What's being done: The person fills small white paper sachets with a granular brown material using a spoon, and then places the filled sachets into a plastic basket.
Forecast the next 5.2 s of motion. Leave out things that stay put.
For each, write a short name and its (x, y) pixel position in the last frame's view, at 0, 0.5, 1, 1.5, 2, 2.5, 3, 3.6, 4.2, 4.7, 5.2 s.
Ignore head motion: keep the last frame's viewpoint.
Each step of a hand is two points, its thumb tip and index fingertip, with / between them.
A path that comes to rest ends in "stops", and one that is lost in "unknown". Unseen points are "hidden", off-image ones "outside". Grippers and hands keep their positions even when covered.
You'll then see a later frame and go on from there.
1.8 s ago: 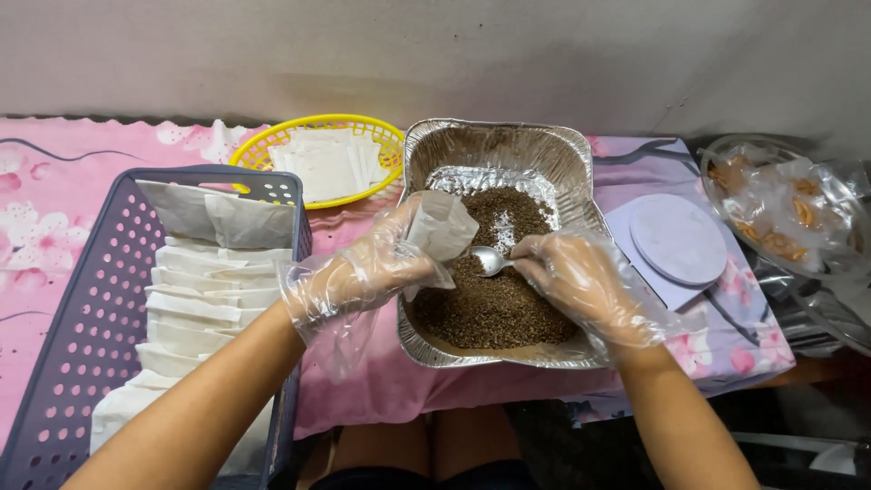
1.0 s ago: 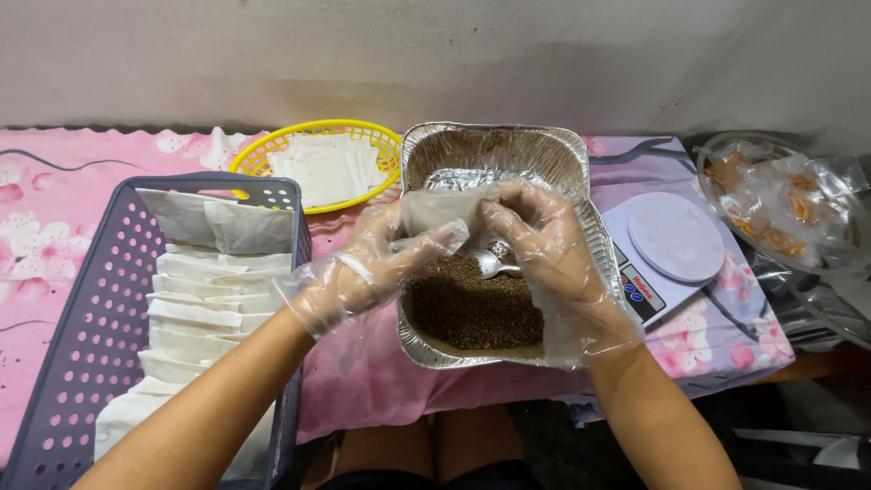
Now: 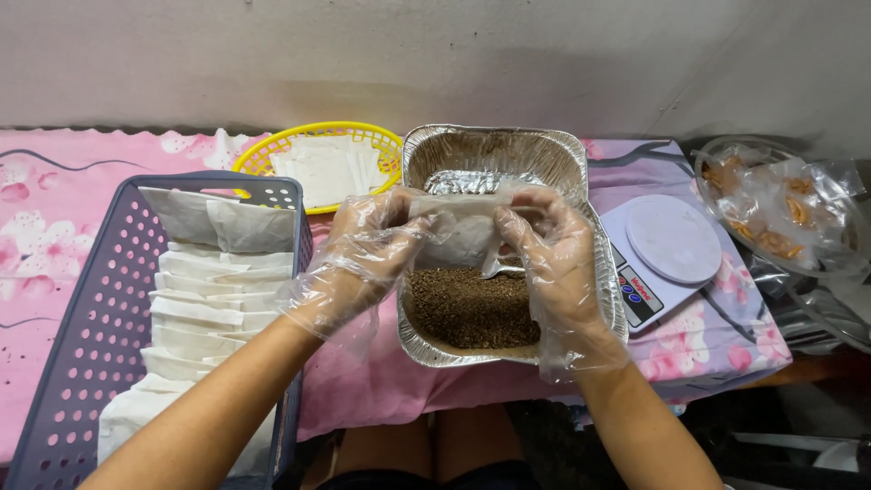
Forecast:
white paper sachet: (456, 230) (459, 224) (459, 232) (476, 233) (477, 236) (467, 248) (462, 263) (427, 278) (314, 263) (220, 236) (196, 241)
left hand: (427, 222)/(433, 221) (424, 211)/(423, 178) (420, 225)/(425, 185) (440, 243)/(444, 207) (409, 250)/(437, 219) (454, 244)/(455, 198) (454, 267)/(451, 214) (417, 271)/(404, 278) (248, 239)/(249, 243) (176, 243)/(176, 233) (192, 273)/(190, 302)
right hand: (498, 213)/(497, 202) (518, 230)/(516, 219) (508, 237)/(503, 212) (511, 234)/(513, 213) (533, 234)/(520, 215) (504, 235)/(497, 217) (495, 243)/(493, 242) (439, 268)/(446, 246) (276, 268)/(285, 252) (188, 233)/(182, 225) (179, 236)/(182, 238)

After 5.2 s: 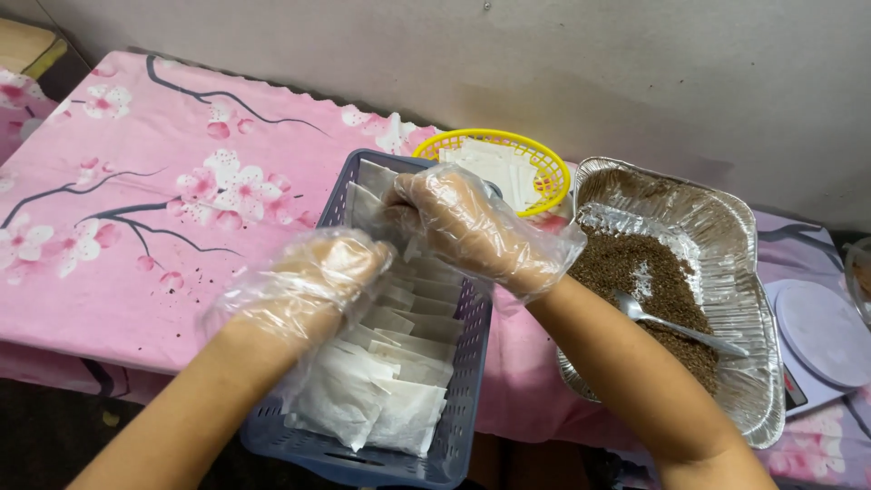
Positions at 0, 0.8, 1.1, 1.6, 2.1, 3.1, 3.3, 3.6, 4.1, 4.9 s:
white paper sachet: hidden hidden hidden hidden (494, 173) (534, 158) (578, 170) (628, 247) (668, 295) (672, 304)
left hand: (409, 252)/(375, 273) (385, 291)/(384, 267) (394, 287)/(394, 256) (474, 215)/(469, 200) (507, 185)/(487, 172) (501, 176)/(491, 162) (538, 182)/(531, 156) (604, 232)/(601, 195) (643, 277)/(635, 262) (663, 284)/(644, 290)
right hand: (393, 212)/(394, 216) (404, 200)/(402, 195) (411, 188)/(409, 182) (532, 167)/(524, 162) (497, 198)/(499, 174) (567, 153)/(567, 146) (619, 175)/(620, 174) (671, 250)/(660, 252) (686, 277)/(674, 284) (686, 305)/(684, 290)

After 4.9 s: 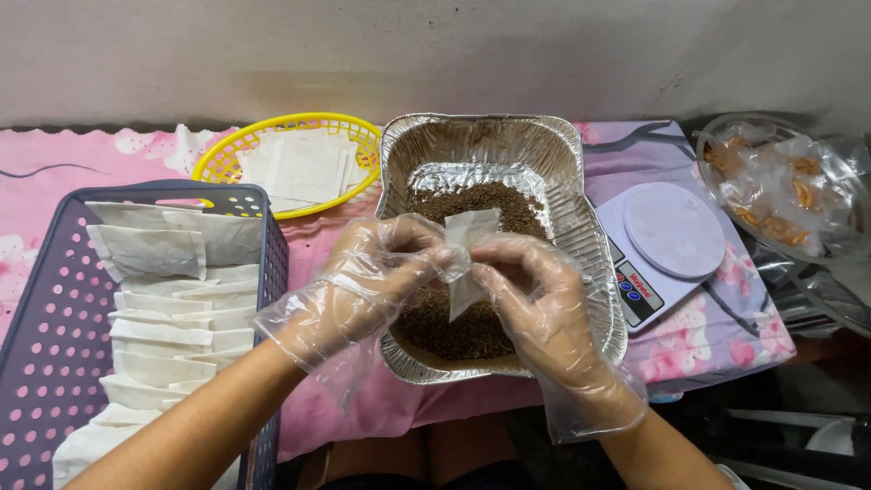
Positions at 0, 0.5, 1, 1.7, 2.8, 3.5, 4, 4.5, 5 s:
white paper sachet: (467, 261) (457, 279) (457, 285) (457, 288) (477, 286) (460, 276) (447, 303) (465, 266) (456, 278)
left hand: (452, 243)/(447, 252) (463, 260)/(456, 265) (458, 253)/(453, 262) (463, 255)/(457, 264) (466, 255)/(460, 268) (452, 245)/(455, 258) (449, 235)/(447, 259) (451, 241)/(457, 254) (444, 243)/(438, 259)
right hand: (473, 261)/(473, 243) (469, 266)/(457, 259) (473, 268)/(456, 266) (473, 273)/(458, 283) (489, 281)/(478, 269) (480, 301)/(468, 285) (459, 321)/(462, 313) (474, 244)/(481, 253) (465, 272)/(457, 285)

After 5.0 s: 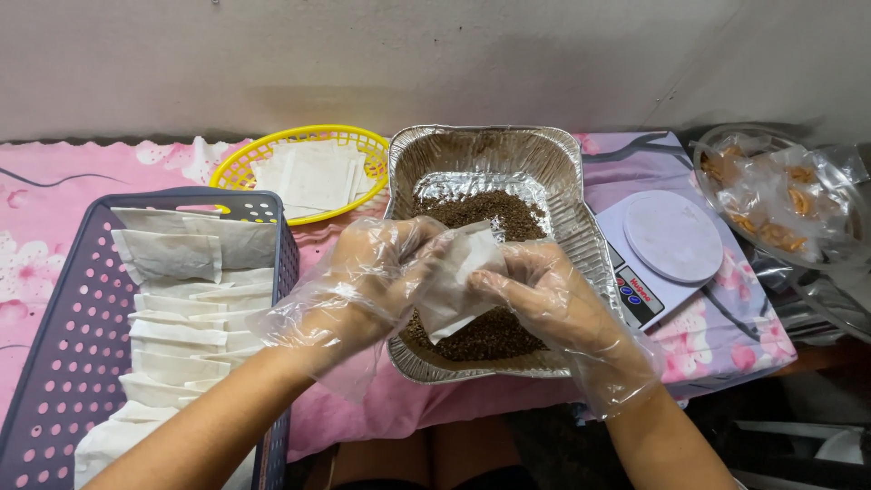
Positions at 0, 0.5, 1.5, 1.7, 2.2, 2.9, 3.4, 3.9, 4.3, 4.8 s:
metal spoon: (481, 266) (481, 266) (481, 266) (481, 266) (481, 266) (539, 236) (511, 255) (533, 248) (539, 250) (505, 249)
white paper sachet: (459, 280) (460, 278) (477, 267) (460, 253) (450, 243) (443, 239) (447, 241) (452, 250) (451, 254) (461, 263)
left hand: (447, 246)/(441, 262) (455, 239)/(432, 271) (468, 336)/(473, 203) (442, 273)/(458, 202) (433, 283)/(444, 203) (438, 284)/(434, 205) (435, 285)/(434, 209) (441, 287)/(442, 212) (443, 295)/(447, 223) (453, 306)/(463, 241)
right hand: (468, 275)/(460, 288) (445, 294)/(424, 295) (470, 271)/(433, 274) (462, 281)/(437, 281) (535, 239)/(528, 224) (575, 237)/(572, 244) (533, 257)/(516, 254) (579, 248)/(540, 237) (581, 245)/(550, 233) (572, 249)/(515, 249)

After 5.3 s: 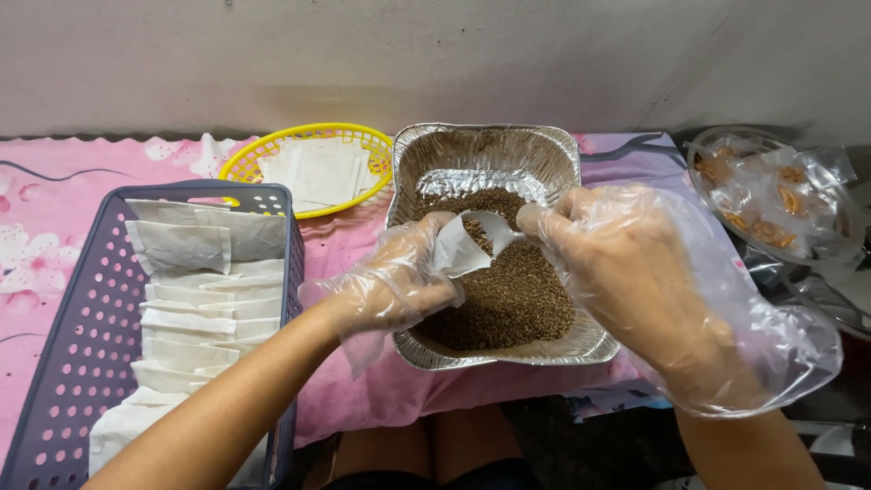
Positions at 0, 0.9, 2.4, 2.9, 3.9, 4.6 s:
metal spoon: (506, 237) (523, 231) (507, 276) stops
white paper sachet: (459, 248) (450, 227) (469, 226) (469, 226) (470, 228) (472, 233)
left hand: (448, 290)/(463, 229) (441, 261)/(475, 221) (455, 250)/(467, 237) (457, 242)/(452, 235) (460, 238)/(427, 255) (458, 223)/(457, 178)
right hand: (584, 231)/(528, 214) (552, 226)/(563, 261) (486, 227)/(475, 219) (501, 213)/(491, 214) (522, 239)/(511, 230) (504, 236)/(511, 215)

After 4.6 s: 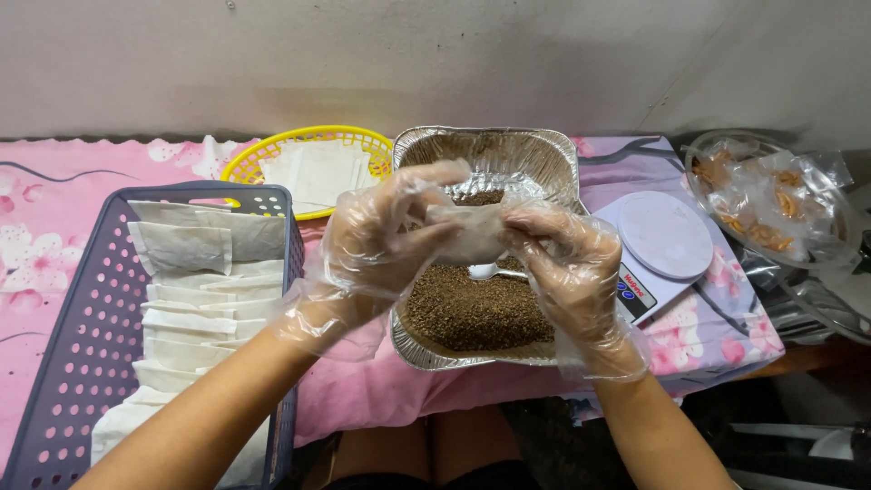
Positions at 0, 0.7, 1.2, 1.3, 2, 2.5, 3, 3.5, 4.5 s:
white paper sachet: (471, 234) (484, 239) (472, 259) (470, 260) (467, 271) (478, 274) (464, 262) (384, 271) (192, 246)
left hand: (457, 224)/(455, 180) (465, 254)/(465, 219) (453, 253)/(459, 238) (453, 246)/(459, 234) (453, 256)/(453, 270) (454, 254)/(466, 255) (446, 248)/(449, 252) (377, 302)/(385, 238) (166, 289)/(164, 299)
right hand: (502, 238)/(509, 217) (520, 243)/(525, 219) (516, 230)/(518, 235) (514, 236)/(515, 233) (474, 253)/(485, 244) (493, 260)/(501, 258) (498, 247)/(503, 212) (417, 273)/(425, 259) (210, 237)/(211, 233)

